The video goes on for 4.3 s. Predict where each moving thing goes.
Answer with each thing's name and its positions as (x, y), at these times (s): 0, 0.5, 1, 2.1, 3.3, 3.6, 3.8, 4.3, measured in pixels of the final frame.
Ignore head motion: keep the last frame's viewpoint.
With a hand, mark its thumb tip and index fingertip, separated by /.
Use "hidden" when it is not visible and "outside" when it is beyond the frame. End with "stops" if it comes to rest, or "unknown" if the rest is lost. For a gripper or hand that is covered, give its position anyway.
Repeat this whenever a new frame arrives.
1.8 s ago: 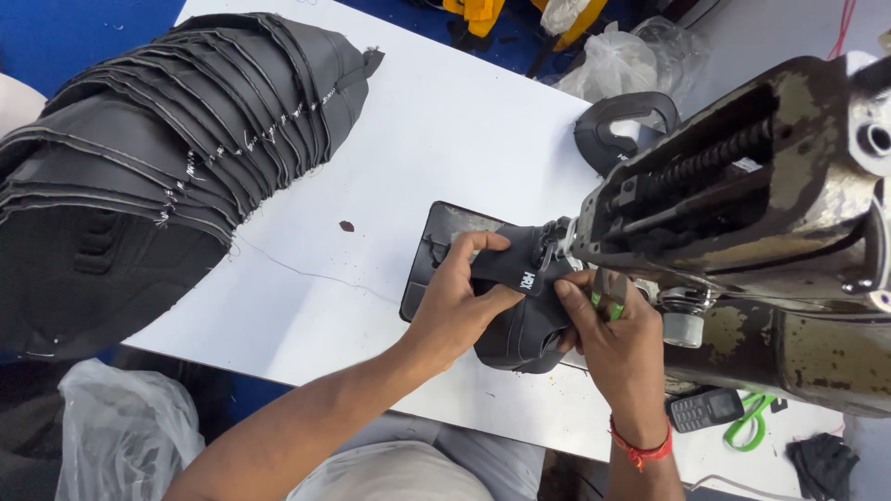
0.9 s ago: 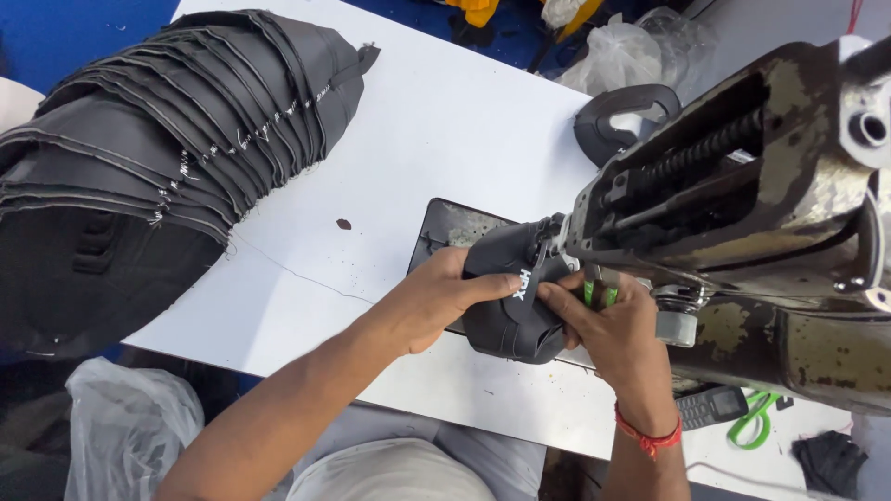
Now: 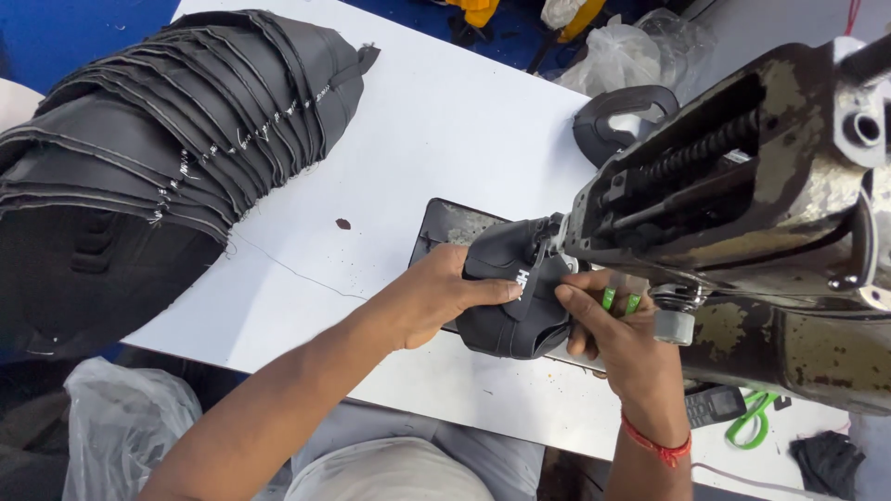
black shoe upper: (512, 292) (512, 287) (515, 267) (524, 254) (516, 232) (515, 237) (494, 267) (500, 271)
green-handled thread snips: (621, 296) (609, 306) (608, 277) (534, 377) (606, 309) (612, 314) (582, 365) hidden
left hand: (516, 290)/(518, 288) (513, 290)/(508, 284) (522, 265)/(509, 258) (527, 276)/(518, 221) (521, 250)/(506, 203) (489, 224)/(480, 272) (507, 323)/(488, 361) (514, 237)/(515, 193)
right hand: (566, 292)/(564, 283) (556, 293)/(568, 268) (567, 270)/(558, 268) (514, 350)/(531, 305) (568, 284)/(571, 256) (571, 290)/(577, 265) (554, 323)/(574, 287) (566, 319)/(549, 277)

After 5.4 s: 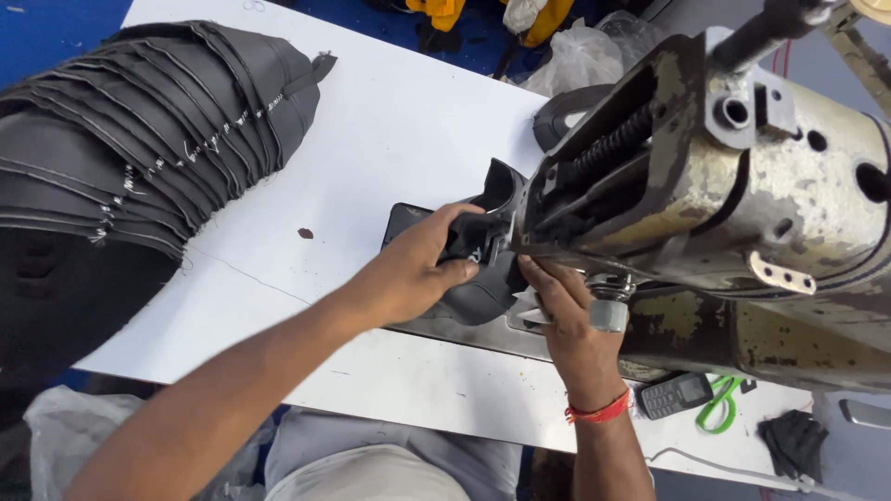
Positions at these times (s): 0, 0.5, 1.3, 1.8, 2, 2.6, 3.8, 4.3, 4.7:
black shoe upper: (484, 264) (475, 236) (479, 221) (466, 212) stops
black shoe upper: (63, 295) (63, 295) (63, 295) (63, 295) (29, 307) (71, 433) (510, 422) (495, 390) (516, 406)
green-handled thread snips: hidden hidden hidden hidden hidden (575, 395) (662, 442) (625, 422) (577, 475)
black HRX logo patch: hidden hidden hidden hidden hidden (534, 381) (594, 441) (578, 394) (505, 446)
left hand: (475, 266)/(483, 216) (493, 217)/(507, 212) (534, 152)/(526, 147) outside (12, 341)/outside (28, 355)/(26, 340) (480, 495)/(469, 397) (479, 429)/(468, 364) (495, 426)/(497, 380)
right hand: (538, 282)/(521, 256) (542, 308)/(525, 259) (552, 355)/(552, 343) (578, 333)/(580, 311) (570, 328)/(576, 310) (545, 385)/(548, 365) (611, 437)/(610, 425) (589, 401)/(590, 387) (524, 448)/(537, 431)

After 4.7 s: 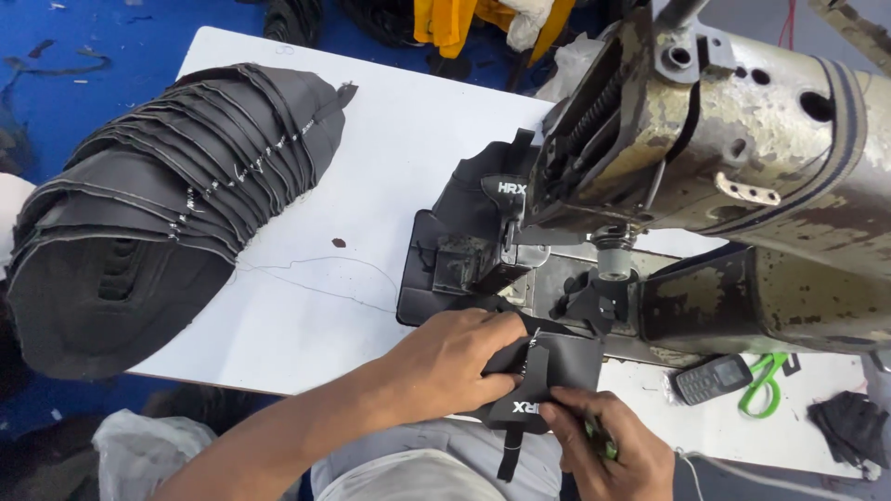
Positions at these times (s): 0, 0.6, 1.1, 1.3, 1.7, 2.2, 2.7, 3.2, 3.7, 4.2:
black shoe upper: (536, 376) (535, 373) (522, 374) (511, 373) (510, 378) (507, 376) (510, 374) (512, 370) (501, 372) (497, 340)
green-handled thread snips: (599, 434) (587, 417) (632, 396) (584, 353) (583, 359) (579, 354) (584, 354) (584, 348) (583, 347) (568, 312)
black HRX logo patch: (525, 404) (522, 392) (515, 382) (507, 379) (506, 386) (504, 382) (506, 380) (509, 375) (495, 376) (488, 339)
left hand: (513, 382)/(513, 341) (530, 379)/(522, 345) (517, 358)/(507, 342) (510, 352)/(503, 337) (510, 359)/(499, 343) (507, 359)/(494, 339) (506, 357)/(500, 338) (508, 347)/(496, 340) (494, 347)/(481, 335) (487, 310)/(480, 305)
right hand: (546, 413)/(557, 397) (542, 399)/(557, 384) (579, 377)/(589, 352) (532, 374)/(544, 316) (522, 381)/(545, 329) (519, 377)/(546, 325) (517, 374)/(550, 325) (521, 371)/(554, 320) (528, 378)/(555, 328) (518, 339)/(549, 289)

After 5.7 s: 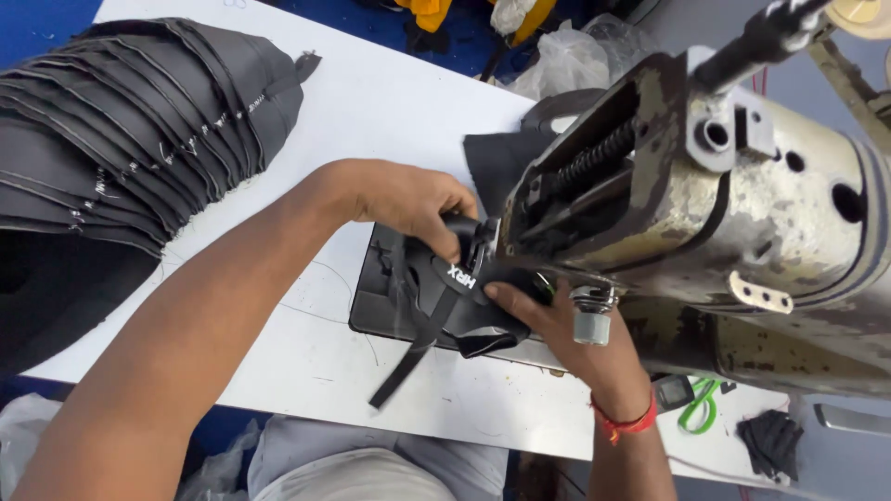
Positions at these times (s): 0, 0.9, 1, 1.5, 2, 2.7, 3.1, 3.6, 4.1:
black shoe upper: (501, 161) (501, 161) (501, 161) (501, 161) (501, 161) (501, 161) (501, 161) (501, 161) (376, 190)
black shoe upper: (466, 289) (462, 298) (462, 299) (467, 303) (473, 312) (451, 312) (455, 297) (441, 326) (421, 331)
green-handled thread snips: hidden (535, 289) (543, 297) (537, 301) (536, 314) (535, 335) (547, 321) (547, 310) hidden
black HRX logo patch: (462, 276) (458, 272) (456, 271) (467, 245) (462, 257) (446, 259) (449, 258) (447, 278) (446, 279)
left hand: (447, 260)/(460, 248) (467, 290)/(456, 238) (464, 290)/(453, 240) (470, 273)/(484, 232) (473, 282)/(474, 242) (459, 280)/(444, 241) (453, 296)/(436, 243) (398, 267)/(390, 291) (381, 227)/(350, 199)
right hand: (499, 295)/(509, 272) (503, 304)/(514, 273) (515, 305)/(508, 283) (512, 289)/(534, 288) (525, 276)/(522, 259) (521, 318)/(521, 294) (530, 299)/(532, 274) (530, 289)/(532, 279) (574, 349)/(574, 313)

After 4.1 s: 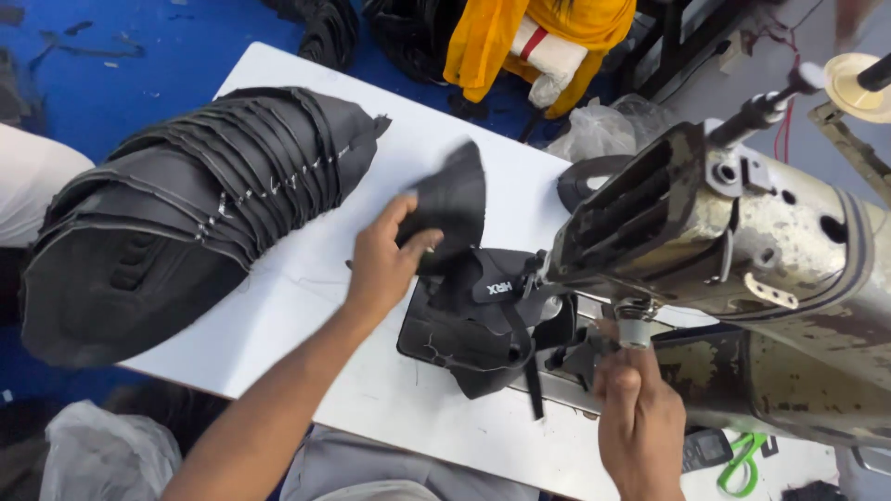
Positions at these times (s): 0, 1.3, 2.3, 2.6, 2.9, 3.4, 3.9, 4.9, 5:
black shoe upper: (448, 206) (508, 79) hidden hidden hidden hidden hidden hidden hidden
green-handled thread snips: hidden (493, 309) (567, 317) (568, 311) (564, 316) (580, 309) (579, 307) (584, 309) (588, 314)
black HRX logo patch: (497, 288) hidden (496, 288) (495, 289) (498, 289) (508, 299) stops
left hand: (445, 239)/(420, 215) (414, 170)/(417, 107) (500, 297)/(482, 288) (497, 294)/(483, 286) (503, 293)/(484, 287) (486, 295)/(477, 271) (502, 305)/(510, 304) stops
right hand: (610, 356)/(610, 326) (465, 308)/(516, 296) (535, 318)/(533, 316) (535, 319)/(539, 325) (524, 327)/(543, 326) (542, 310)/(545, 311) (540, 308)/(535, 310) (546, 311)/(546, 301) (558, 304)/(553, 295)

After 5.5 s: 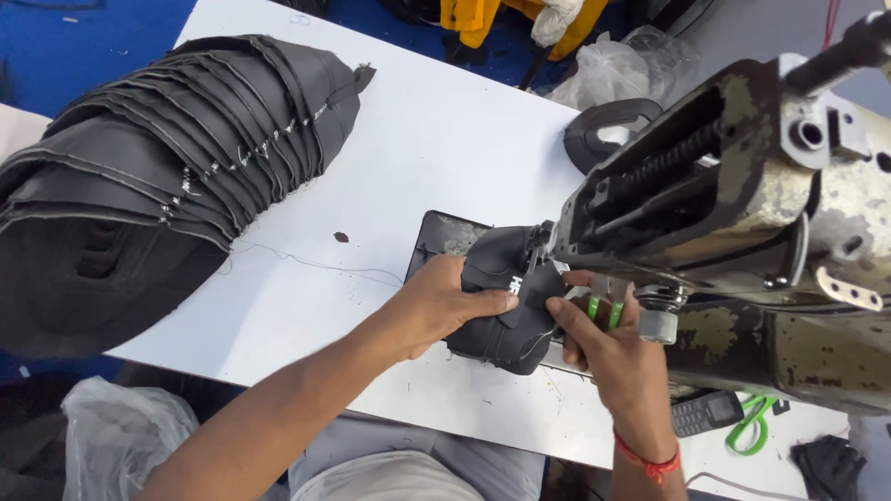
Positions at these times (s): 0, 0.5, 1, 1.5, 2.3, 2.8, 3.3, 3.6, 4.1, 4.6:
black shoe upper: (505, 301) (500, 300) (509, 281) (511, 276) (518, 260) (507, 242) (518, 243) (488, 273) (498, 284) (500, 288)
green-handled thread snips: (604, 303) (595, 308) (600, 308) (567, 367) (537, 360) (575, 328) (561, 338) hidden hidden hidden
black HRX logo patch: (514, 288) (511, 283) (518, 265) (517, 274) (524, 245) (518, 225) (531, 224) (486, 267) (499, 273) (504, 273)
left hand: (513, 301)/(505, 299) (506, 302)/(509, 290) (519, 282)/(511, 271) (514, 291)/(519, 263) (516, 276)/(517, 226) (513, 259)/(503, 210) (509, 244)/(495, 226) (490, 376)/(496, 379) (500, 279)/(489, 247) (508, 284)/(519, 244)
right hand: (556, 302)/(564, 282) (547, 302)/(557, 282) (560, 292)/(565, 299) (525, 338)/(548, 316) (520, 332)/(528, 310) (546, 305)/(550, 281) (536, 313)/(545, 285) (573, 314)/(587, 283) (555, 324)/(540, 289) (565, 314)/(550, 283)

